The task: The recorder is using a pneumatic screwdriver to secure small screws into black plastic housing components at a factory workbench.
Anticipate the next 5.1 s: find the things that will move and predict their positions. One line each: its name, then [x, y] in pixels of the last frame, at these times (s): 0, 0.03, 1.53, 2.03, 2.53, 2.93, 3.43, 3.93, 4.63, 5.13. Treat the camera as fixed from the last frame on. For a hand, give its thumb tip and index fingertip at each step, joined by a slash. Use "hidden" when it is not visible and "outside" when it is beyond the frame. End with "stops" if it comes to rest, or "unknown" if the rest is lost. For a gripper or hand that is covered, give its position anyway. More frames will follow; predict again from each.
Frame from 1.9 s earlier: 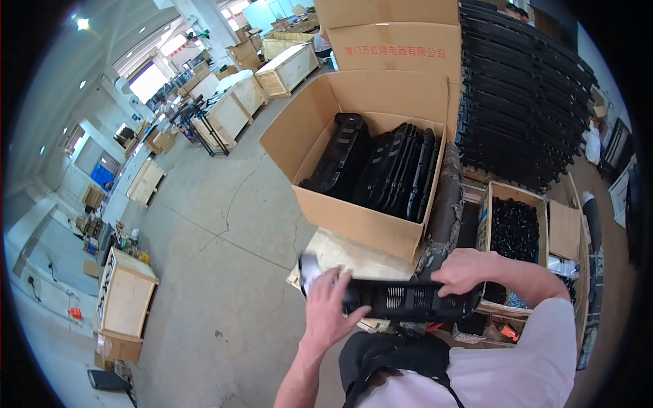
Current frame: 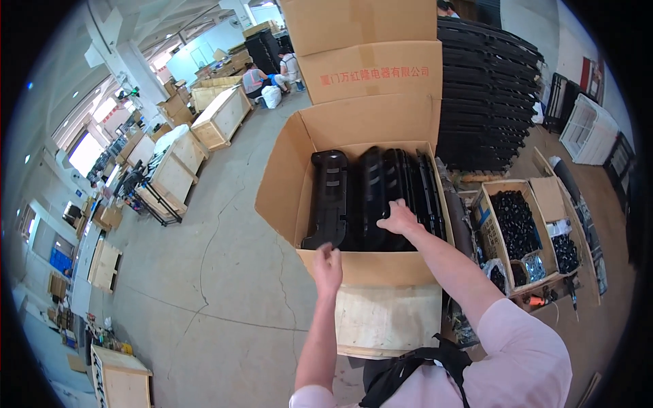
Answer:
black plastic vented housing: [396, 194] [393, 193] [443, 233] [532, 227] [522, 215] [509, 199] [515, 197] stops
black plastic vented housing: [370, 197] [366, 198] [425, 234] [524, 238] [519, 236] [522, 231] stops
handful of small black plastic rollers: hidden hidden hidden hidden hidden hidden hidden hidden [501, 266] [530, 268]
left hand: [340, 255]/[333, 251] [338, 246]/[329, 241] [450, 298]/[435, 273] [516, 296]/[510, 287] [526, 305]/[517, 299] [526, 294]/[519, 289] [500, 257]/[492, 252] [503, 265]/[496, 259] [510, 260]/[504, 255] [525, 261]/[527, 266]
right hand: [384, 220]/[394, 207] [387, 219]/[395, 203] [451, 292]/[456, 241] [538, 251]/[531, 216] [528, 230]/[516, 207] [513, 215]/[502, 193] [552, 277]/[549, 270] [556, 306]/[554, 299] [552, 294]/[547, 291] [537, 255]/[529, 256]

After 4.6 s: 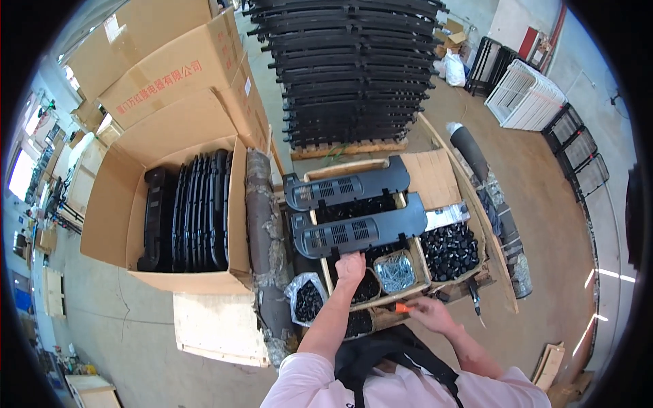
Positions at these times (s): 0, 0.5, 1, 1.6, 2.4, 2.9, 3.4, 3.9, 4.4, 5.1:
handful of small black plastic rollers: [351, 265] [378, 276] [366, 277] [355, 289] [360, 302] [357, 302] [358, 307] [364, 304] [366, 300] [363, 285]
handful of silver screws: hidden hidden hidden hidden [384, 266] [388, 265] [391, 270] [388, 269] [391, 272] [376, 278]
left hand: [364, 257]/[356, 251] [368, 267]/[374, 274] [359, 266]/[366, 271] [346, 278]/[355, 277] [354, 291]/[359, 285] [351, 292]/[357, 287] [351, 297]/[357, 291] [358, 294]/[363, 288] [363, 289]/[366, 283] [370, 286]/[365, 279]
right hand: [412, 312]/[409, 306] [391, 259]/[379, 260] [381, 279]/[384, 269] [394, 274]/[387, 267] [387, 269]/[389, 268] [387, 261]/[385, 265] [393, 262]/[384, 266] [391, 264]/[383, 266] [390, 259]/[387, 270] [376, 279]/[378, 285]

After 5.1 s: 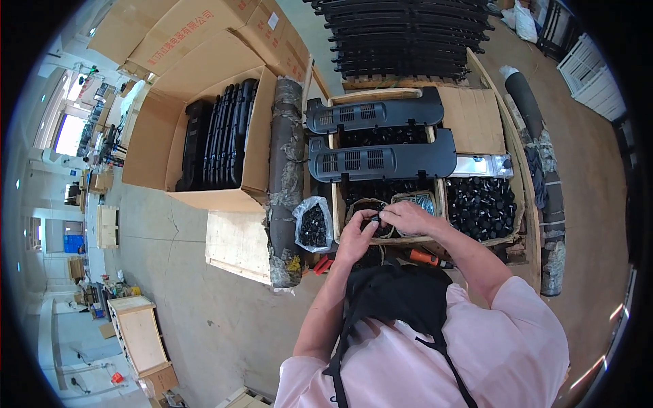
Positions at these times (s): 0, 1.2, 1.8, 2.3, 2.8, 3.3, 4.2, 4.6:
handful of small black plastic rollers: [370, 220] [345, 177] [367, 207] [383, 218] [391, 216] [396, 216] [414, 178] [416, 176]
handful of silver screws: [385, 215] [355, 175] [400, 198] [397, 209] [400, 210] [407, 210] [425, 179] [426, 176]
left hand: [376, 223]/[374, 214] [347, 184]/[345, 172] [371, 208]/[372, 200] [387, 218]/[387, 214] [396, 219]/[394, 214] [401, 218]/[400, 210] [419, 186]/[416, 173] [419, 184]/[417, 171]
right hand: [383, 217]/[388, 224] [358, 179]/[359, 174] [396, 192]/[391, 191] [397, 205]/[395, 206] [405, 208]/[403, 207] [410, 212]/[407, 210] [427, 182]/[429, 177] [430, 179]/[431, 175]

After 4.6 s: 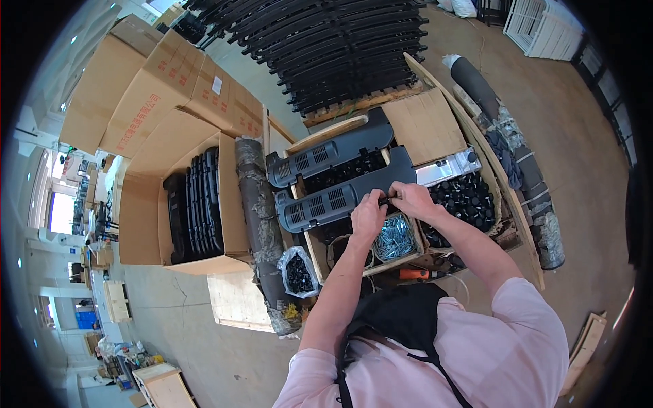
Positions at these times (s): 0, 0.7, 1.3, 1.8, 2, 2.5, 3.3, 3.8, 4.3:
handful of small black plastic rollers: [381, 201] [369, 233] [367, 236] [357, 225] [342, 214] [300, 181] [288, 183] [327, 225] [345, 237]
handful of silver screws: [391, 198] [405, 215] [372, 221] [366, 220] [354, 208] [310, 175] [304, 173] [341, 201] [344, 229]
left hand: [386, 208]/[381, 196] [369, 219]/[374, 221] [370, 234]/[370, 226] [360, 228]/[357, 219] [346, 218]/[342, 207] [306, 185]/[301, 175] [294, 189]/[286, 178] [319, 219]/[333, 222] [339, 235]/[346, 232]
right hand: [395, 200]/[395, 196] [404, 210]/[398, 205] [374, 216]/[371, 213] [368, 220]/[368, 215] [355, 210]/[356, 206] [313, 178]/[315, 175] [307, 175]/[309, 172] [336, 193]/[334, 193] [344, 225]/[342, 223]

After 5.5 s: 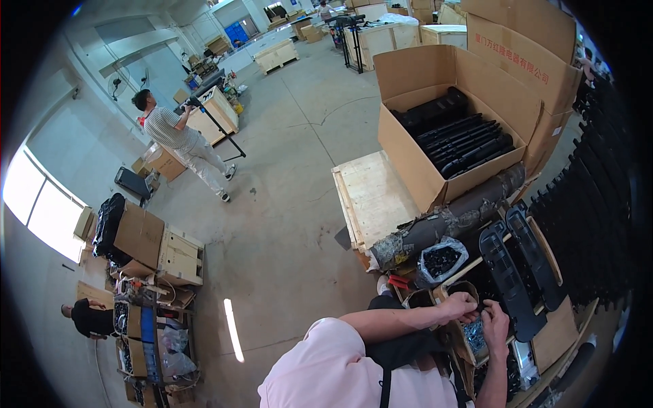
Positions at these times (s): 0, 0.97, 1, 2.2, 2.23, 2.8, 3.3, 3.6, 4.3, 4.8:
left hand: [477, 304]/[477, 306] [476, 311]/[476, 313] [475, 311]/[475, 313] [463, 320]/[463, 322] [463, 320]/[463, 322] [450, 310]/[448, 317] [446, 314]/[444, 320] [448, 316]/[447, 322] [443, 317]/[441, 322] [443, 318]/[439, 324]
right hand: [485, 313]/[487, 303] [506, 316]/[510, 310] [516, 313]/[520, 308] [537, 299]/[541, 293] [536, 299]/[541, 293] [484, 311]/[485, 306] [454, 308]/[454, 295] [456, 313]/[458, 300] [458, 305]/[458, 300] [460, 306]/[460, 303]

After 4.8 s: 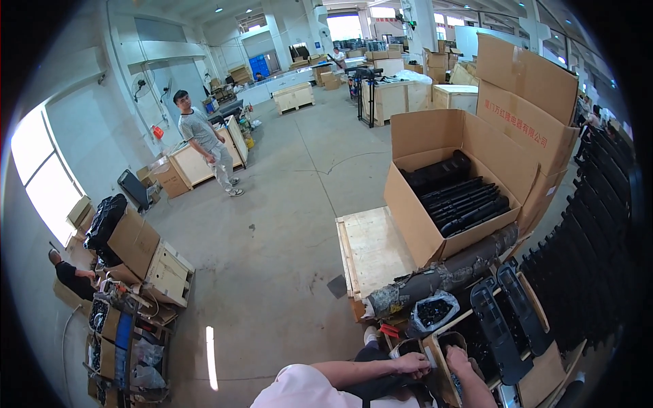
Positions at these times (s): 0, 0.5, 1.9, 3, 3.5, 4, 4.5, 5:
handful of small black fasteners: hidden hidden [458, 340] [458, 346] [450, 345] [445, 342] [454, 350] [443, 356]
orange pneumatic screwdriver: [424, 404] [424, 404] [424, 404] [424, 404] [424, 404] [422, 397] outside [480, 375]
left hand: [430, 363]/[426, 369] [426, 365]/[424, 369] [460, 334]/[464, 340] [463, 336]/[468, 339] [457, 335]/[461, 337] [452, 334]/[456, 338] [461, 341]/[463, 346] [455, 342]/[448, 361]
right hand: [447, 354]/[446, 351] [447, 356]/[449, 352] [458, 346]/[460, 342] [426, 406]/[430, 406] outside outside outside [448, 388]/[453, 387]

